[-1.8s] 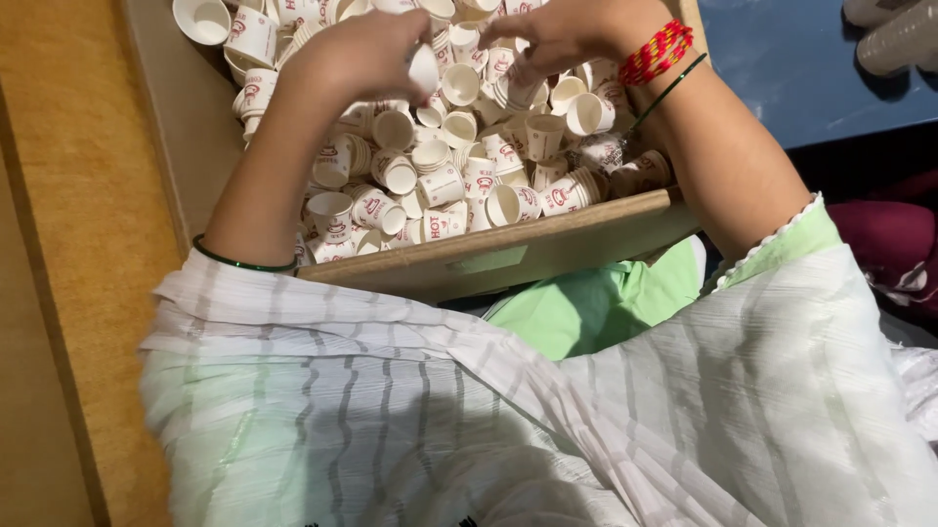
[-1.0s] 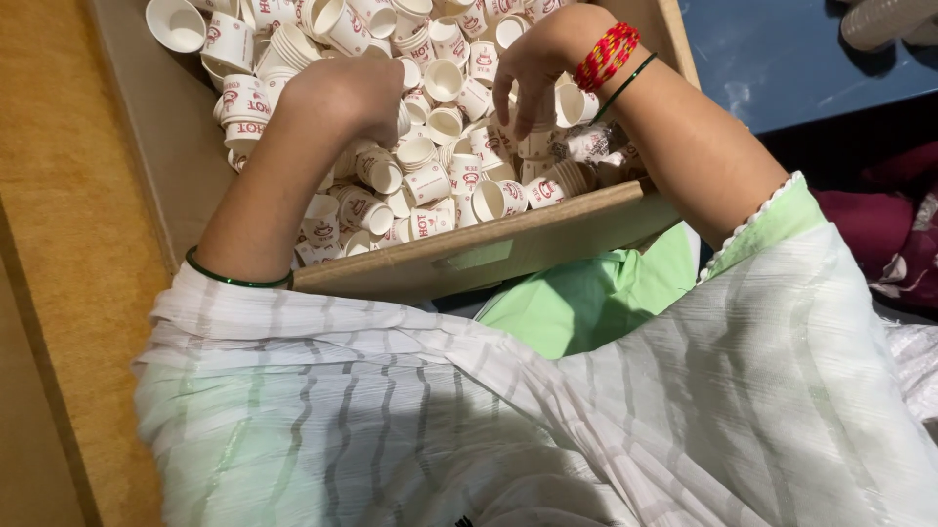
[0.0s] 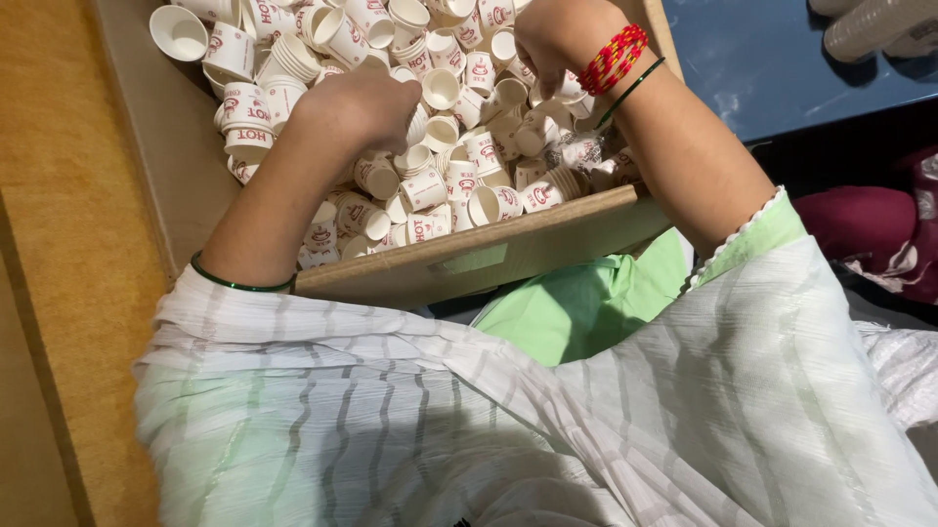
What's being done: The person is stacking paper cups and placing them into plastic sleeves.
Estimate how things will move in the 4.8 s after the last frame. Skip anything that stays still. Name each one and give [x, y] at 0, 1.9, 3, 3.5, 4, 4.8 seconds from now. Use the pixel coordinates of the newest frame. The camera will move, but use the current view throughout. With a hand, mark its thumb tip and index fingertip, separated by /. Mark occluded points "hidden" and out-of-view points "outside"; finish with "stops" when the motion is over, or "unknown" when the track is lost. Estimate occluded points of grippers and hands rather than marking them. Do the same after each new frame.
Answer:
short stack of paper cups: [566, 86] [510, 130] hidden hidden [511, 111] [495, 99]
left hand: [389, 148]/[403, 104] [395, 121]/[412, 84] [386, 127]/[403, 88] [379, 139]/[409, 89] [385, 135]/[410, 97] [380, 127]/[408, 89]
right hand: [557, 97]/[545, 69] [525, 83]/[505, 86] unknown

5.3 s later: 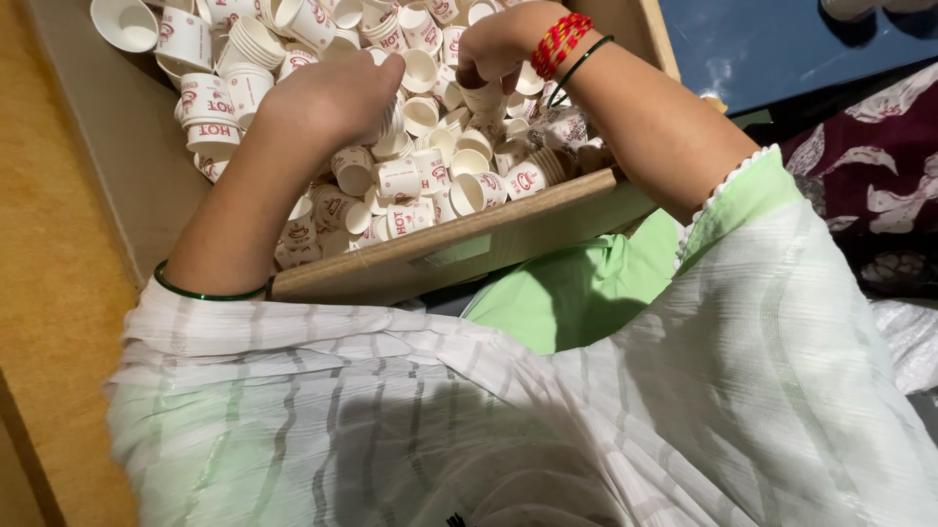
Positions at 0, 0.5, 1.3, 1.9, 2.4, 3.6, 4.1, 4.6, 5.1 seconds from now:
tall stack of paper cups: [393, 116] [395, 10] [409, 27] [330, 15] outside outside outside outside outside
left hand: [353, 111]/[378, 74] [397, 52]/outside [389, 84]/outside [321, 83]/outside [372, 60]/outside [449, 49]/outside [392, 8]/outside [447, 10]/outside [442, 0]/outside
right hand: [494, 74]/[479, 89] outside/[441, 7] [452, 174]/[424, 113] [449, 6]/outside outside outside outside outside outside

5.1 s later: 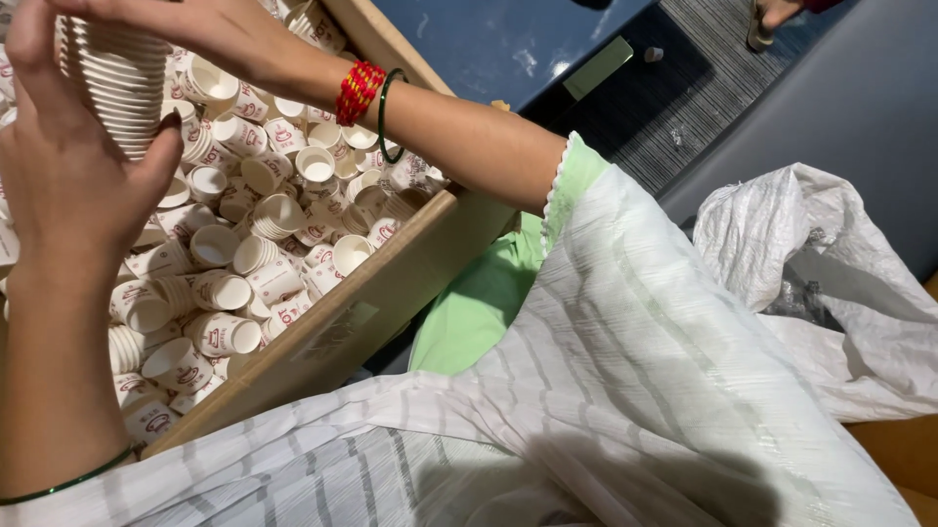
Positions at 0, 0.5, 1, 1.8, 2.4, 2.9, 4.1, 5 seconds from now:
tall stack of paper cups: [120, 81] [98, 74] outside [137, 177] [137, 164] [164, 205] [122, 150] [115, 121]
left hand: [168, 137]/[41, 19] [155, 137]/[30, 38] outside [144, 241]/[105, 130] [153, 235]/[96, 106] [152, 268]/[141, 174] [157, 241]/[73, 112] [125, 166]/[90, 80]
right hand: [105, 23]/[81, 0] [102, 20]/[68, 5] [321, 224]/[304, 197] [185, 141]/[174, 148] [169, 118]/[111, 78] [312, 241]/[287, 216] [174, 100]/[167, 70] [139, 103]/[108, 99]

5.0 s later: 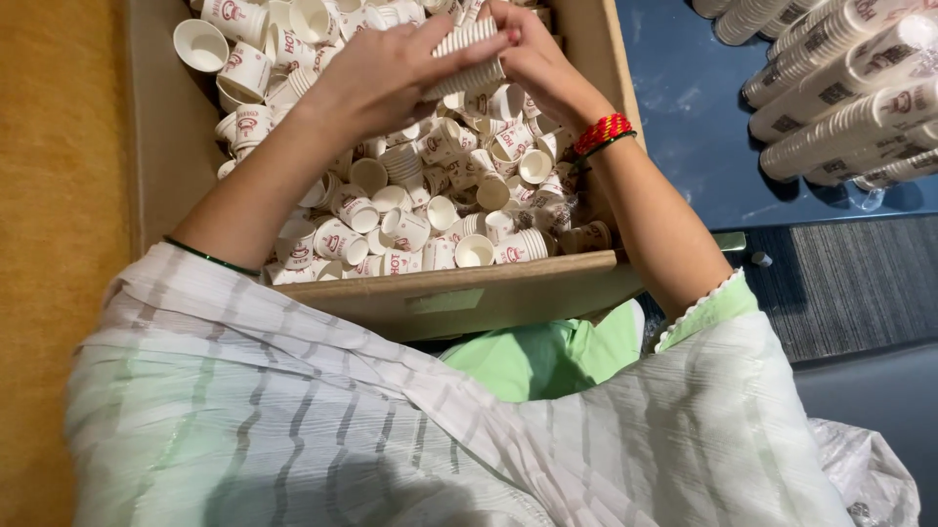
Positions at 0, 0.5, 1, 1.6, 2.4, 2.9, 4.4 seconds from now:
tall stack of paper cups: [466, 56] [443, 62] [417, 78] [422, 73] [394, 81] outside [821, 201]
left hand: [438, 85]/[505, 30] [411, 109]/[452, 16] [391, 113]/[388, 84] [400, 126]/[388, 80] [438, 64]/[412, 9] outside [547, 85]/[555, 84]
right hand: [482, 55]/[469, 38] [485, 21]/[486, 17] [470, 76]/[460, 70] [473, 45]/[462, 48] [473, 85]/[446, 9] [519, 24]/outside [737, 526]/outside

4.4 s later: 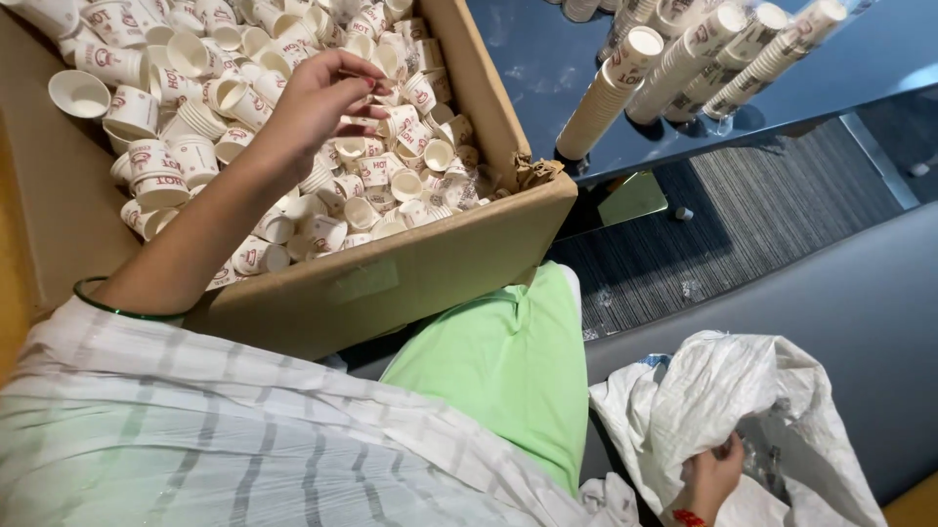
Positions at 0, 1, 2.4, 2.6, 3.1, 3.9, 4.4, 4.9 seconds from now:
clear plastic sleeve: hidden hidden [708, 204] [738, 214] [657, 207] [594, 241] [568, 228] [584, 260]
left hand: [369, 86]/[377, 84] [525, 325]/[538, 302] unknown

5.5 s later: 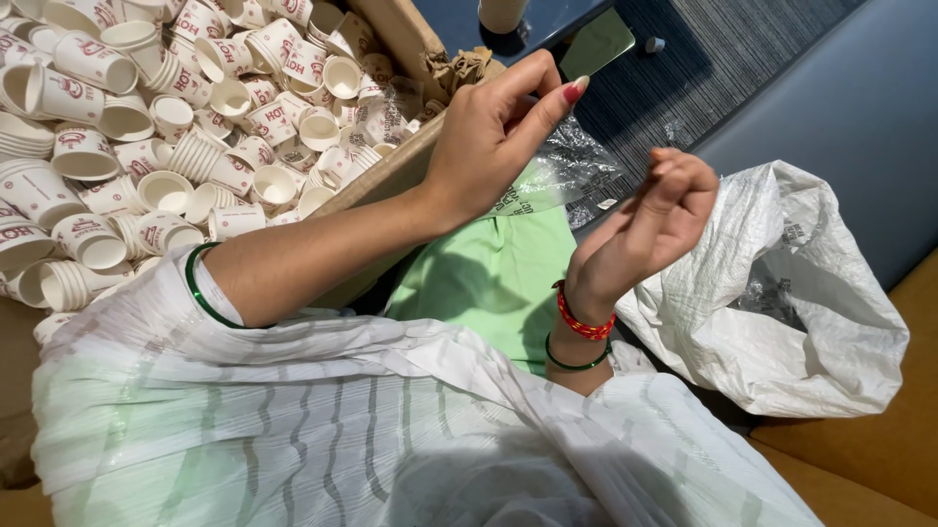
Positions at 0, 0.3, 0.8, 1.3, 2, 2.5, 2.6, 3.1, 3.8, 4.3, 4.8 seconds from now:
tall stack of paper cups: [501, 15] [501, 15] [501, 15] [501, 15] [501, 15] [501, 15] [501, 15] [501, 15] [501, 15] outside outside
clear plastic sleeve: [564, 168] [553, 160] [624, 165] [681, 180] [571, 264] [566, 272] [575, 259] [573, 238] [676, 66] outside outside
left hand: [574, 85]/[544, 115] [565, 75]/[542, 101] [552, 82]/[558, 94] [557, 130]/[540, 130] [572, 140]/[571, 136] [568, 145]/[570, 146] [566, 136]/[566, 133] [558, 106]/[556, 108] outside outside outside
right hand: [658, 168]/[646, 169] [639, 162]/[624, 136] [698, 184]/[702, 173] [795, 257]/[804, 215] [636, 190]/[595, 196] [587, 184]/[592, 146] [579, 182]/[594, 134] [574, 160]/[573, 139] [600, 23]/outside outside [523, 2]/outside

